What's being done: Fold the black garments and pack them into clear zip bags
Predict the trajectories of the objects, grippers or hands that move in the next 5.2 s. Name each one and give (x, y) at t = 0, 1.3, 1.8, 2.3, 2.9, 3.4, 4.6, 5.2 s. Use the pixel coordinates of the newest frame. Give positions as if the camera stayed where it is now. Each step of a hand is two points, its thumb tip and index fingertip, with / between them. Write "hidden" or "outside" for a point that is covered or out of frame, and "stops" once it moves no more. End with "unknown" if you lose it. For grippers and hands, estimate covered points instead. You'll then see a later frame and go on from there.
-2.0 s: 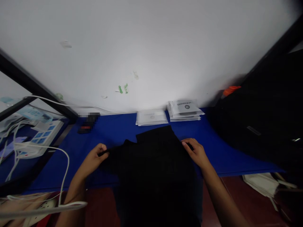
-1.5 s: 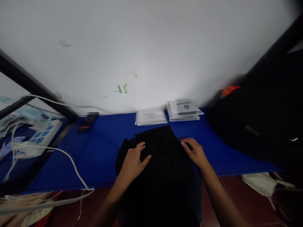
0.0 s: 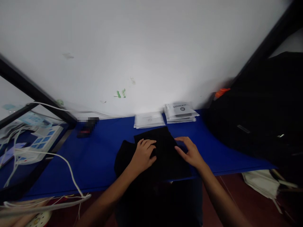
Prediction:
black garment: (160, 148) (154, 142) (158, 145) (157, 145) (157, 145) (152, 146) hidden hidden
clear zip bag with printed logo: (150, 119) (156, 130) (151, 137) (150, 140) (149, 143) (149, 143) (178, 109) (180, 106)
left hand: (154, 154)/(157, 150) (148, 138)/(152, 130) (150, 154)/(158, 137) (149, 162)/(158, 144) (138, 157)/(143, 157) (139, 157)/(143, 158) (147, 187)/(147, 161) (143, 185)/(143, 166)
right hand: (176, 147)/(175, 139) (167, 151)/(158, 151) (160, 142)/(155, 137) (151, 155)/(146, 149) (148, 161)/(146, 156) (151, 153)/(150, 151) (188, 113)/(182, 106) (181, 130)/(175, 119)

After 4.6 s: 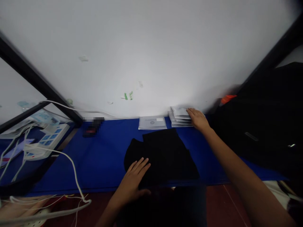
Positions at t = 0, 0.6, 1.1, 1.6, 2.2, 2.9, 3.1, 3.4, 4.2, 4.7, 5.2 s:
black garment: (161, 159) (161, 159) (156, 158) (159, 154) (151, 154) (151, 157) (151, 157) (141, 153) (149, 152) (160, 160) (163, 169)
left hand: (151, 191)/(152, 164) (146, 189)/(147, 169) (134, 173)/(136, 171) (146, 143)/(147, 140) (134, 147)/(131, 140) (128, 158)/(126, 151) (127, 159)/(123, 159) (121, 144)/(116, 142) (136, 152)/(133, 151) (163, 182)/(164, 169) (147, 131)/(150, 128)
right hand: (193, 118)/(187, 110) (187, 135)/(181, 123) (189, 177)/(181, 172) (175, 138)/(172, 133) (185, 153)/(182, 150) (181, 152)/(179, 150) (183, 151)/(181, 150) (184, 151)/(182, 150) (185, 150)/(183, 150) (180, 161)/(178, 151) (173, 188)/(161, 168)

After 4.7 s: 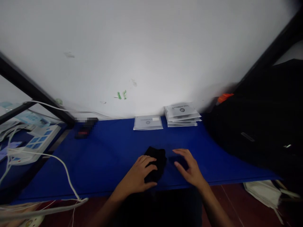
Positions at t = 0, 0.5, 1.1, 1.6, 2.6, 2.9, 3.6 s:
black garment: (155, 161) (158, 171) (161, 173) (153, 144) hidden hidden (159, 131)
clear zip bag with printed logo: (148, 123) (149, 122) (153, 130) (149, 129) (149, 132) (151, 133) (156, 130)
left hand: (158, 185)/(159, 171) (143, 131)/(145, 128) (143, 138)/(150, 134) (141, 142)/(153, 135) (146, 149)/(157, 134) (149, 152)/(159, 137) (145, 141)/(148, 142)
right hand: (175, 163)/(173, 152) (167, 191)/(156, 171) (172, 173)/(162, 170) (162, 144)/(152, 135) (148, 146)/(145, 140) (151, 146)/(150, 144) (149, 143)/(146, 143)

